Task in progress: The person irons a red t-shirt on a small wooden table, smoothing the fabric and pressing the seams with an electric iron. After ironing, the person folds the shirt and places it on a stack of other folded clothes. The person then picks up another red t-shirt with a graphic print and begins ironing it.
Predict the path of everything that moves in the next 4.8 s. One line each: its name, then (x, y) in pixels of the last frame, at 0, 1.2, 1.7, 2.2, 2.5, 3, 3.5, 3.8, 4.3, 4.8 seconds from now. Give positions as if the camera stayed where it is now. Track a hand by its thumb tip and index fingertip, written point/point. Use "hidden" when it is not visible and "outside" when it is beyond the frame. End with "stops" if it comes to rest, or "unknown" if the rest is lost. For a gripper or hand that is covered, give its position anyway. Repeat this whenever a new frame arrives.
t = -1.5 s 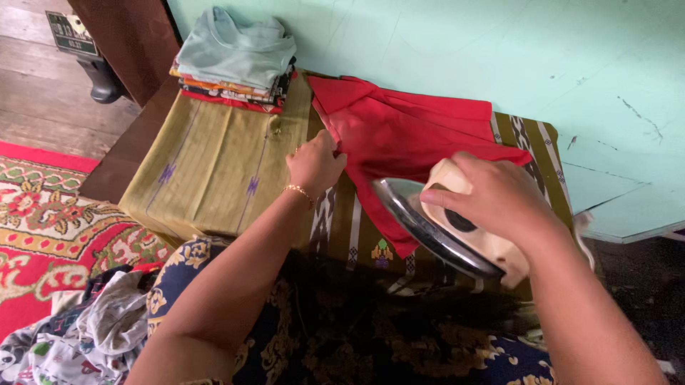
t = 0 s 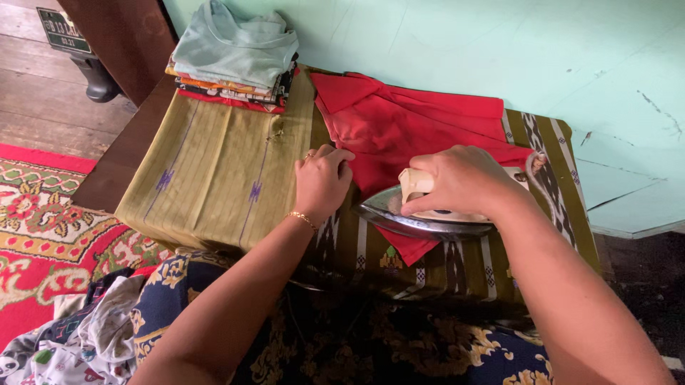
cream electric iron: (441, 207) (447, 225) (447, 231) (452, 243) (452, 238) (537, 238) (650, 134) (650, 107) (607, 91) (593, 100)
red t-shirt: (401, 136) (401, 136) (401, 136) (401, 136) (401, 136) (401, 136) (401, 136) (401, 136) (412, 148) (413, 148)
left hand: (345, 166)/(350, 159) (348, 167)/(351, 159) (350, 168)/(352, 160) (351, 167)/(354, 159) (350, 167)/(351, 158) (356, 165)/(355, 154) (388, 250)/(411, 221) (399, 240)/(407, 224) (396, 229)/(397, 221) (371, 211)/(370, 204)
right hand: (404, 216)/(419, 187) (408, 226)/(430, 204) (408, 224)/(434, 201) (425, 249)/(438, 220) (416, 236)/(436, 211) (506, 215)/(508, 192) outside outside (633, 87)/(646, 88) (610, 106)/(616, 109)

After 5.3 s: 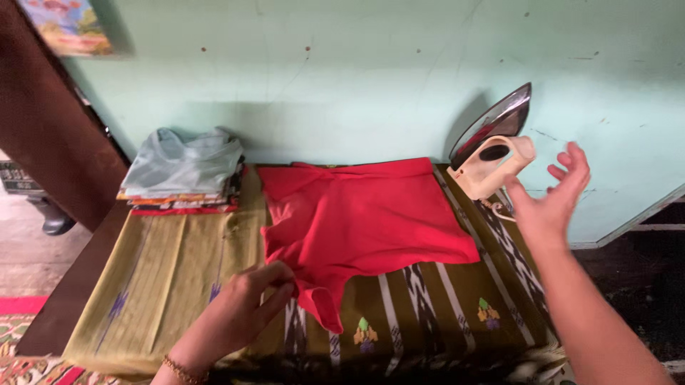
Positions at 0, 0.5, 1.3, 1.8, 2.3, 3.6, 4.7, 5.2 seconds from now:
red t-shirt: (359, 221) (351, 219) (369, 263) (365, 270) (367, 268) (358, 245) (353, 227) (352, 238)
left hand: (291, 291)/(289, 285) (261, 293)/(269, 273) (286, 249)/(292, 237) (288, 183)/(275, 169) (288, 186)/(287, 181) (275, 161)/(274, 159) (291, 352)/(306, 316) (279, 356)/(289, 342)
right hand: (510, 182)/(570, 150) (462, 259)/(457, 251) (441, 243)/(443, 230) (435, 201)/(435, 191) (432, 205)/(431, 194) (436, 170)/(440, 166) (455, 277)/(445, 260) (463, 277)/(465, 273)

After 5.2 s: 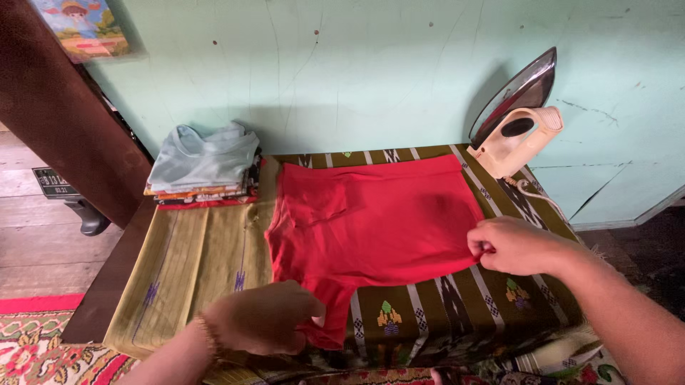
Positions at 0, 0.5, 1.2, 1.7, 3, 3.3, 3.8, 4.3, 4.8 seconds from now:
red t-shirt: (370, 227) (378, 206) (375, 204) (377, 205) (381, 216) (380, 220) (369, 216) stops
left hand: (304, 342)/(313, 329) (301, 169)/(311, 155) (286, 230)/(281, 220) (279, 232)/(281, 228) (290, 200)/(287, 193) (289, 190)/(290, 186) (299, 211)/(308, 200) (304, 183)/(277, 151) (309, 201)/(306, 189)
right hand: (487, 260)/(488, 256) (466, 213)/(461, 207) (476, 204)/(479, 189) (483, 226)/(486, 218) (342, 221)/(335, 206) (339, 210)/(336, 202) (332, 163)/(329, 160) (330, 166)/(321, 152) (331, 169)/(322, 154)

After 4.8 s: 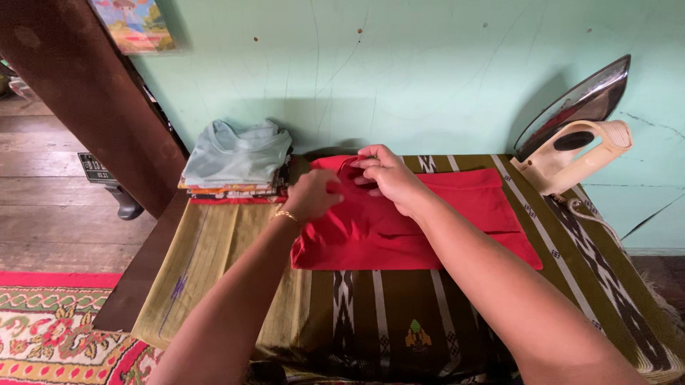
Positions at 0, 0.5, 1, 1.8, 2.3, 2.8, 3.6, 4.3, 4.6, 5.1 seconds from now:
left hand: (342, 204)/(339, 191) (339, 193)/(340, 164) (318, 173)/(320, 173) (320, 205)/(325, 199) (339, 223)/(313, 232) (325, 167)/(312, 164) (322, 182)/(315, 184) (365, 196)/(356, 197) (368, 209)/(357, 183) (390, 235)/(391, 216)
right hand: (369, 173)/(359, 156) (365, 176)/(354, 157) (470, 192)/(470, 174) (496, 189)/(490, 185) (497, 197)/(487, 195) (474, 195)/(475, 189) (472, 198)/(476, 191) (455, 191)/(469, 170) (439, 208)/(458, 179) (606, 145)/(669, 105)

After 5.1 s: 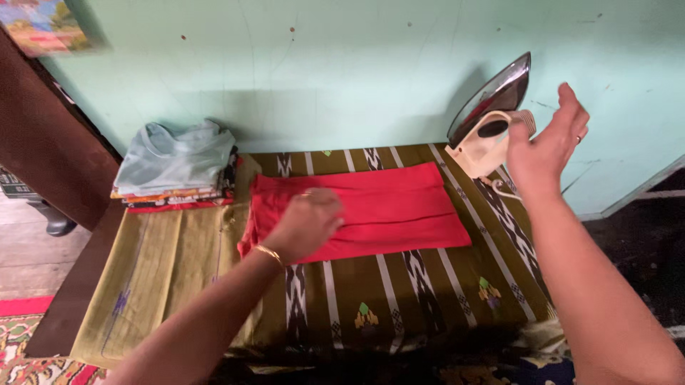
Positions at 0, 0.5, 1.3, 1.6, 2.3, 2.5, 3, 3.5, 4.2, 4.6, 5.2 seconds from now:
cream electric iron: (491, 122) (498, 125) (390, 197) (337, 240) (316, 243) (313, 244) (360, 243) (391, 238) (353, 241) (367, 240) (418, 233)
left hand: (338, 225)/(340, 207) (375, 278)/(368, 246) (284, 264)/(280, 257) (255, 257)/(254, 253) (248, 264)/(245, 253) (248, 265)/(245, 252) (253, 269)/(257, 250) (251, 269)/(254, 252) (250, 265)/(252, 248) (253, 266)/(256, 248) (256, 267)/(260, 248)
right hand: (520, 128)/(565, 91) (505, 141)/(516, 134) (370, 166)/(380, 132) (304, 244)/(317, 197) (292, 261)/(298, 221) (290, 263)/(295, 221) (334, 256)/(338, 215) (367, 251)/(373, 214) (329, 258)/(337, 219) (345, 256)/(350, 216) (390, 247)/(397, 212)

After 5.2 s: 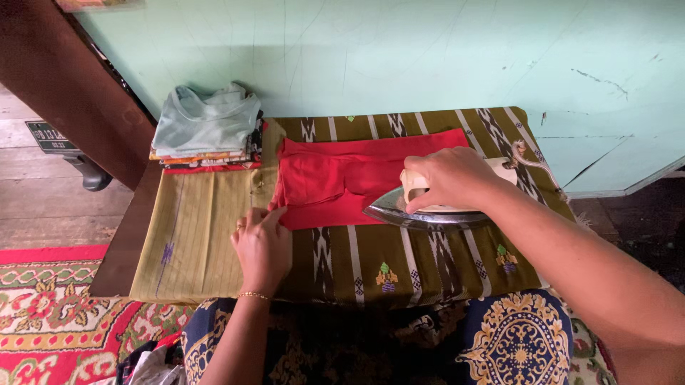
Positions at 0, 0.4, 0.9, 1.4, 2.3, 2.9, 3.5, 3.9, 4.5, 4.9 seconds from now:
cream electric iron: (439, 201) (436, 204) (420, 198) (341, 205) (405, 210) (381, 88) (334, 147) (344, 148) (354, 134) (348, 133)
left hand: (280, 227)/(283, 210) (387, 262)/(354, 219) (396, 294)/(373, 245) (386, 295)/(377, 261) (327, 219)/(314, 189) (348, 228)/(329, 193) stops
right hand: (409, 213)/(418, 180) (408, 217)/(414, 181) (387, 200)/(399, 165) (314, 220)/(318, 184) (374, 224)/(378, 183) (347, 94)/(368, 49) (314, 166)/(310, 136) (321, 162)/(319, 128) (327, 144)/(328, 112) (320, 144)/(324, 115)

